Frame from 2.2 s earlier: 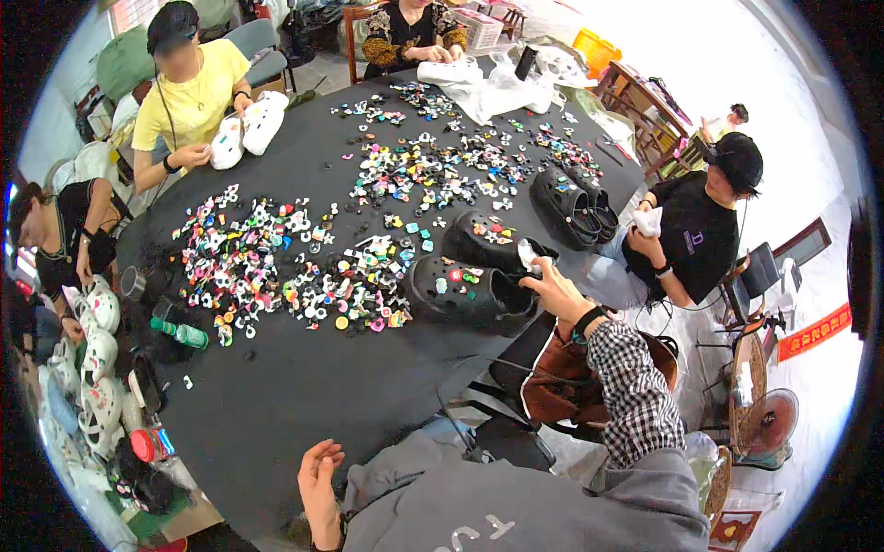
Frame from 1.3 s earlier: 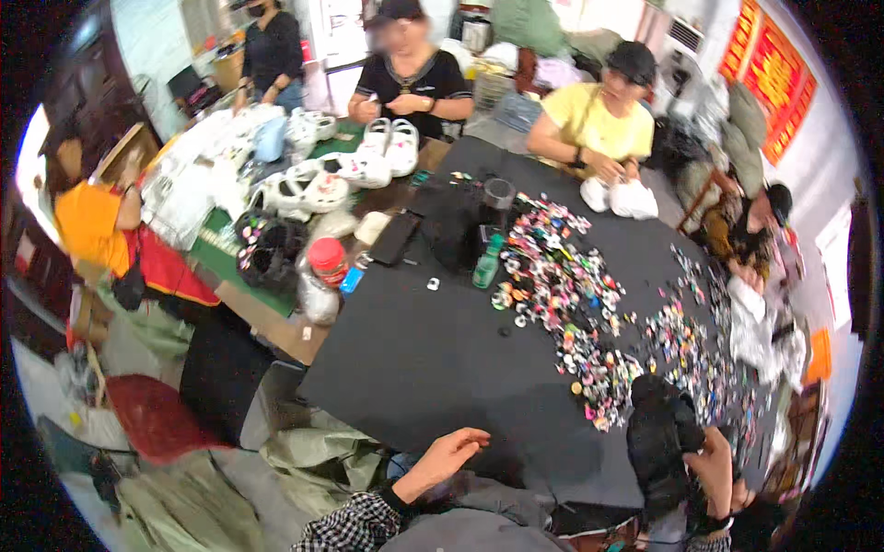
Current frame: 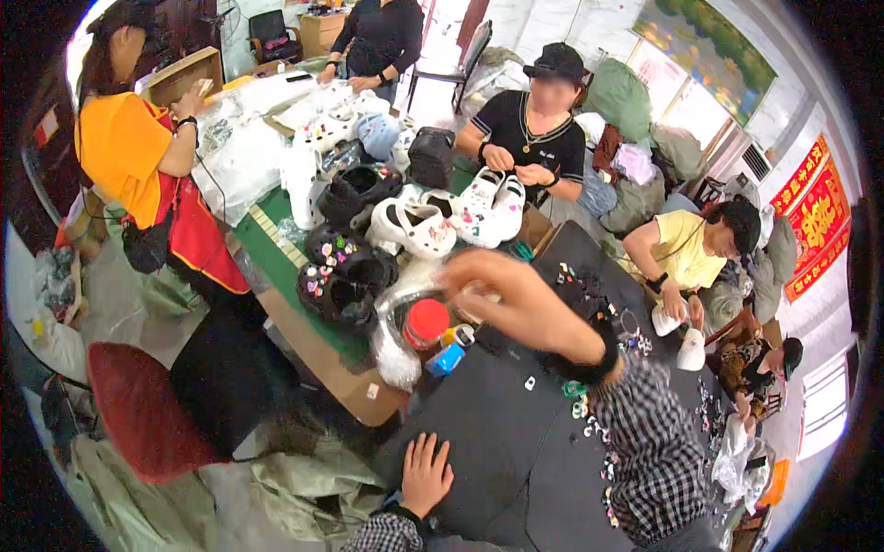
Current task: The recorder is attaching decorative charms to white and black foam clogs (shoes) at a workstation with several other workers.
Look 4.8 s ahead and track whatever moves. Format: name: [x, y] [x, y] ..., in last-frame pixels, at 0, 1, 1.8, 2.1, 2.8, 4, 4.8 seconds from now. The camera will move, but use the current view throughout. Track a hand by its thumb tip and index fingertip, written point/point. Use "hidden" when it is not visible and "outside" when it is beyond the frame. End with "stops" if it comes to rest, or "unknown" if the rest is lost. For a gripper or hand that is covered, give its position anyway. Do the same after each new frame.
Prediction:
green woven sack: [315, 490] [315, 490] [315, 490] [315, 490] [315, 490] [326, 482] [332, 506]
left hand: [449, 465]/[446, 444] [442, 550]/[435, 536] outside outside outside [356, 506]/[334, 498] [373, 539]/[371, 537]
right hand: [458, 303]/[445, 284] [656, 551]/[651, 550] outside outside outside [486, 546]/[493, 515] [379, 543]/[364, 539]

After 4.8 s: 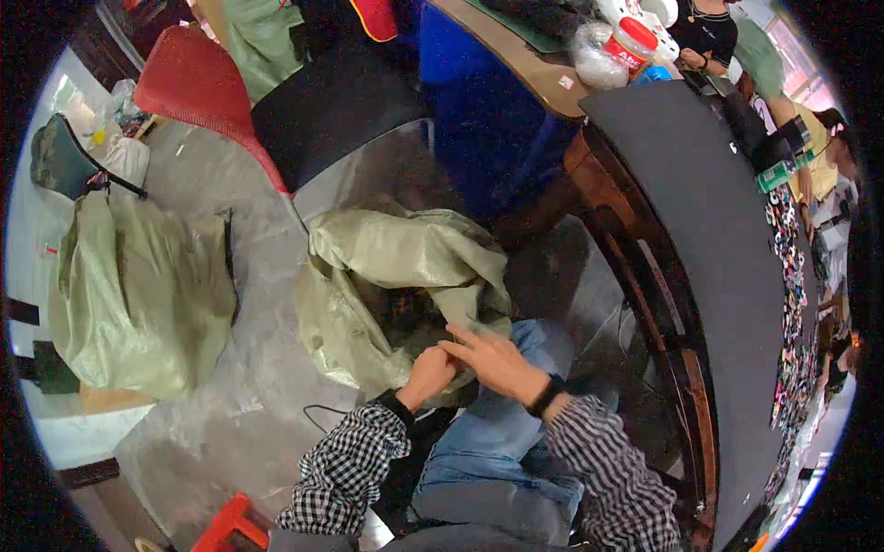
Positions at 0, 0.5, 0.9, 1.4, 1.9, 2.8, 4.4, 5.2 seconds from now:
green woven sack: [401, 297] [399, 322] [432, 312] [464, 263] [461, 290] [458, 338] [452, 309] [533, 296]
black clogs in clear plastic bag: hidden [402, 343] [441, 336] [442, 332] [444, 328] [754, 166] [705, 149] [705, 149]
left hand: [453, 363]/[449, 362] [457, 405]/[457, 400] [420, 342]/[421, 338] [497, 324]/[503, 316] [435, 336]/[429, 335] [769, 211]/[758, 213] [349, 268]/[340, 254] [445, 331]/[442, 334]
right hand: [473, 361]/[449, 343] [474, 321]/[473, 308] [496, 334]/[494, 322] [480, 334]/[477, 313] [500, 318]/[508, 308] [509, 357]/[508, 339] [590, 349]/[572, 343] [591, 290]/[570, 286]

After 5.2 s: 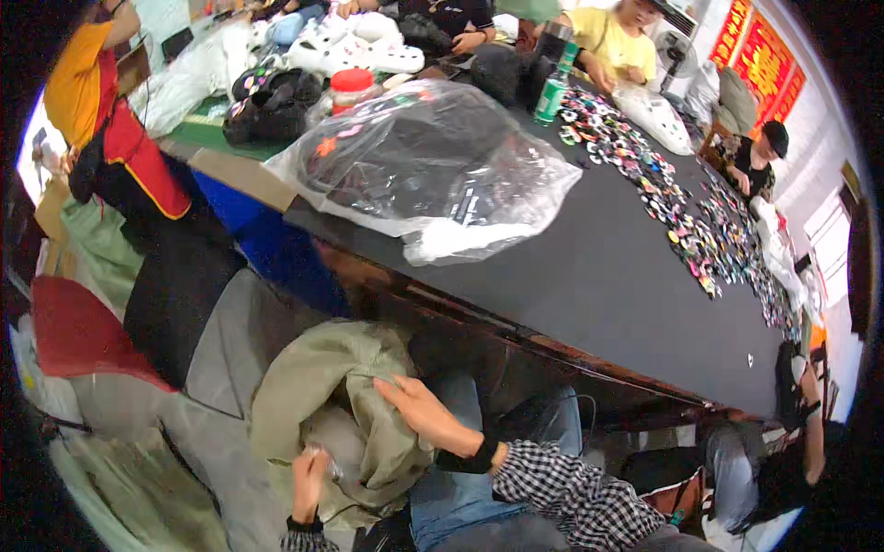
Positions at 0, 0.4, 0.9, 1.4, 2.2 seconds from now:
green woven sack: [338, 414] [347, 448] [412, 496] [355, 463] [362, 453]
white clogs in clear plastic bag: [336, 442] [229, 474] [603, 192] [595, 222] [595, 222]
left hand: [324, 460]/[326, 462] [239, 529]/[195, 499] [665, 283]/[660, 274] [448, 443]/[453, 417] [299, 482]/[298, 474]
right hand: [372, 386]/[362, 386] [395, 444]/[394, 445] [418, 458]/[406, 450] [415, 444]/[403, 442] [440, 424]/[405, 415]

